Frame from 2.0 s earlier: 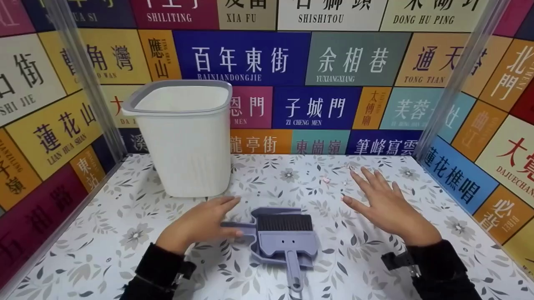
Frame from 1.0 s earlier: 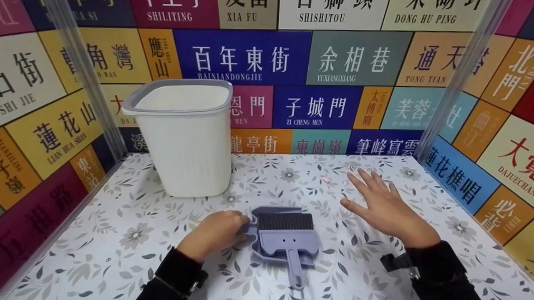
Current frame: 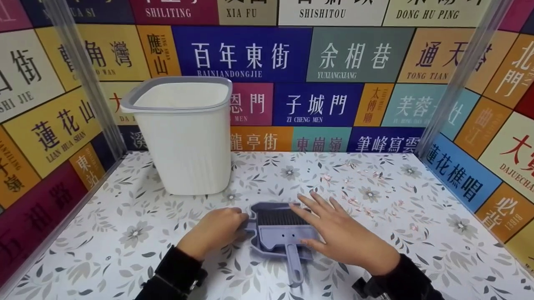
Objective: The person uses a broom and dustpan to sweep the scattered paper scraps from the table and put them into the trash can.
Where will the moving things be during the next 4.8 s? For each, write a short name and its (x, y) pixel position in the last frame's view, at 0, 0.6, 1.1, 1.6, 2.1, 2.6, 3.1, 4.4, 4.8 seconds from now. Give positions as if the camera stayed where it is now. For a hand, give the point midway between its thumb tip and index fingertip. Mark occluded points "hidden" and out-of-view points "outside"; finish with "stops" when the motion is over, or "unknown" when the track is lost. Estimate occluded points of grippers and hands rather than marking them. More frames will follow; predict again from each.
purple hand brush with black bristles: (286, 232) (285, 231) (286, 230) (287, 230) (282, 225) (285, 225) (300, 216) (336, 222) (330, 219)
right hand: (300, 220) (299, 256) (298, 259) (295, 259) (295, 235) (296, 229) (308, 209) (341, 203) (340, 212)

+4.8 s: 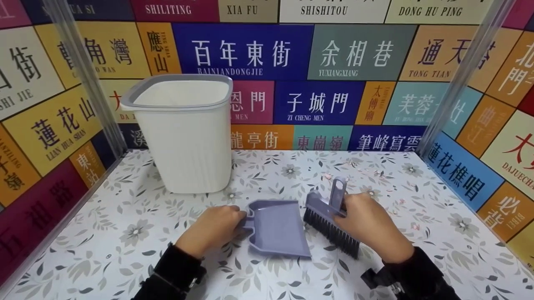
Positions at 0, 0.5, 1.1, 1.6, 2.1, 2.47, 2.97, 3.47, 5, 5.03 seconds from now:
purple hand brush with black bristles: (331, 218) (331, 219) (336, 214) (360, 193) (397, 190) (425, 189) (447, 196) (430, 200) hidden hidden
left hand: (253, 222) (254, 222) (254, 226) (252, 225) (258, 225) (258, 228) (260, 226) stops
right hand: (341, 211) (339, 212) (349, 210) (370, 189) (408, 185) (440, 182) (461, 198) (442, 202) unknown

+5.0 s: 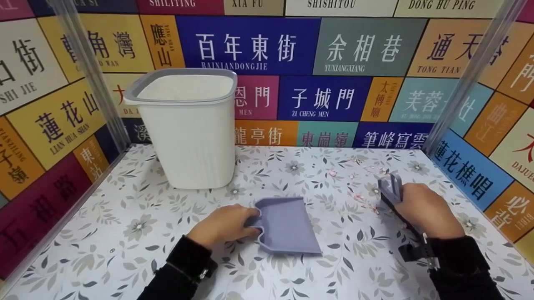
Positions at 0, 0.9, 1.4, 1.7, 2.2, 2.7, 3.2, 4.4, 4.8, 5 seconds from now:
purple hand brush with black bristles: hidden (366, 203) (363, 204) (378, 197) (383, 201) (370, 199) (360, 202) (374, 203) (367, 204) (361, 205)
pink paper scraps: (365, 203) (354, 208) (349, 214) (349, 214) (349, 214) (349, 214) (347, 214) (340, 217) stops

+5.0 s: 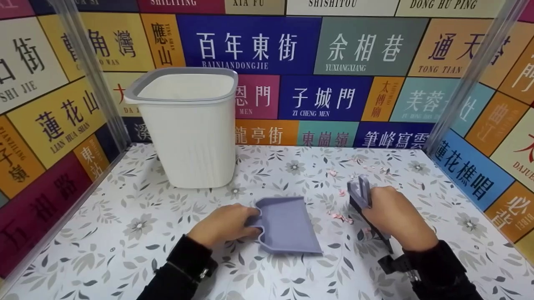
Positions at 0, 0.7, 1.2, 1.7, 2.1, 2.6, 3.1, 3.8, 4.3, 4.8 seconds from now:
purple hand brush with black bristles: (361, 205) (342, 205) (336, 206) (349, 201) (355, 196) (342, 202) (335, 211) (333, 215) (345, 206) (345, 209)
pink paper scraps: (340, 217) (336, 217) (332, 219) (333, 221) (333, 221) (333, 221) (330, 222) (326, 230) stops
right hand: (373, 205) (354, 206) (349, 207) (360, 200) (367, 200) (358, 207) (353, 214) (346, 214) (360, 207) (359, 208)

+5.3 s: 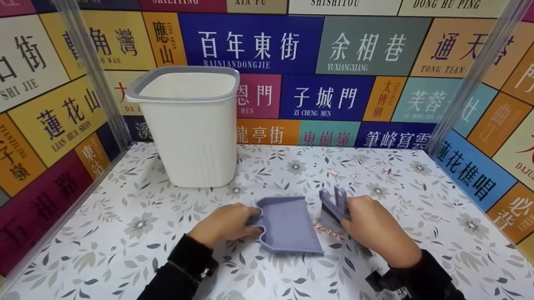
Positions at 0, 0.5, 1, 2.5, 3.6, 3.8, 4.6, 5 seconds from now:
purple hand brush with black bristles: (337, 215) (329, 219) (325, 218) (324, 223) (322, 210) (334, 214) (324, 225) (312, 223)
pink paper scraps: (326, 230) (324, 231) (318, 236) (317, 236) (303, 237) (303, 237) (300, 241) (299, 241)
right hand: (351, 214) (337, 216) (337, 213) (333, 218) (336, 207) (346, 211) (332, 220) (323, 217)

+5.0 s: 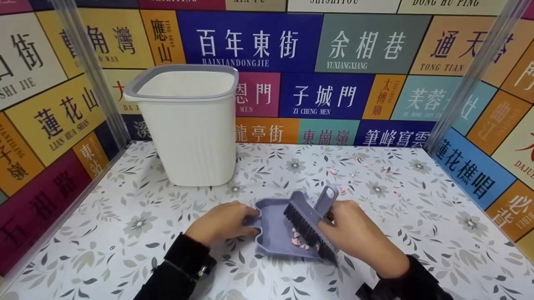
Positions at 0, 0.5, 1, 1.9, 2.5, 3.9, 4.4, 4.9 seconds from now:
purple dustpan: (283, 228) (283, 228) (279, 228) (280, 228) (277, 230) (281, 228) (282, 230) (278, 218)
purple hand brush with black bristles: (311, 222) (317, 212) (329, 218) (307, 227) (297, 226) (333, 214) stops
pink paper scraps: (299, 240) (297, 239) (293, 239) (293, 239) (286, 244) (287, 245) (287, 247) (283, 237)
left hand: (264, 224) (262, 224) (258, 222) (259, 224) (258, 227) (260, 222) (261, 223) (256, 212)
right hand: (322, 215) (329, 205) (337, 212) (322, 225) (307, 221) (346, 202) stops

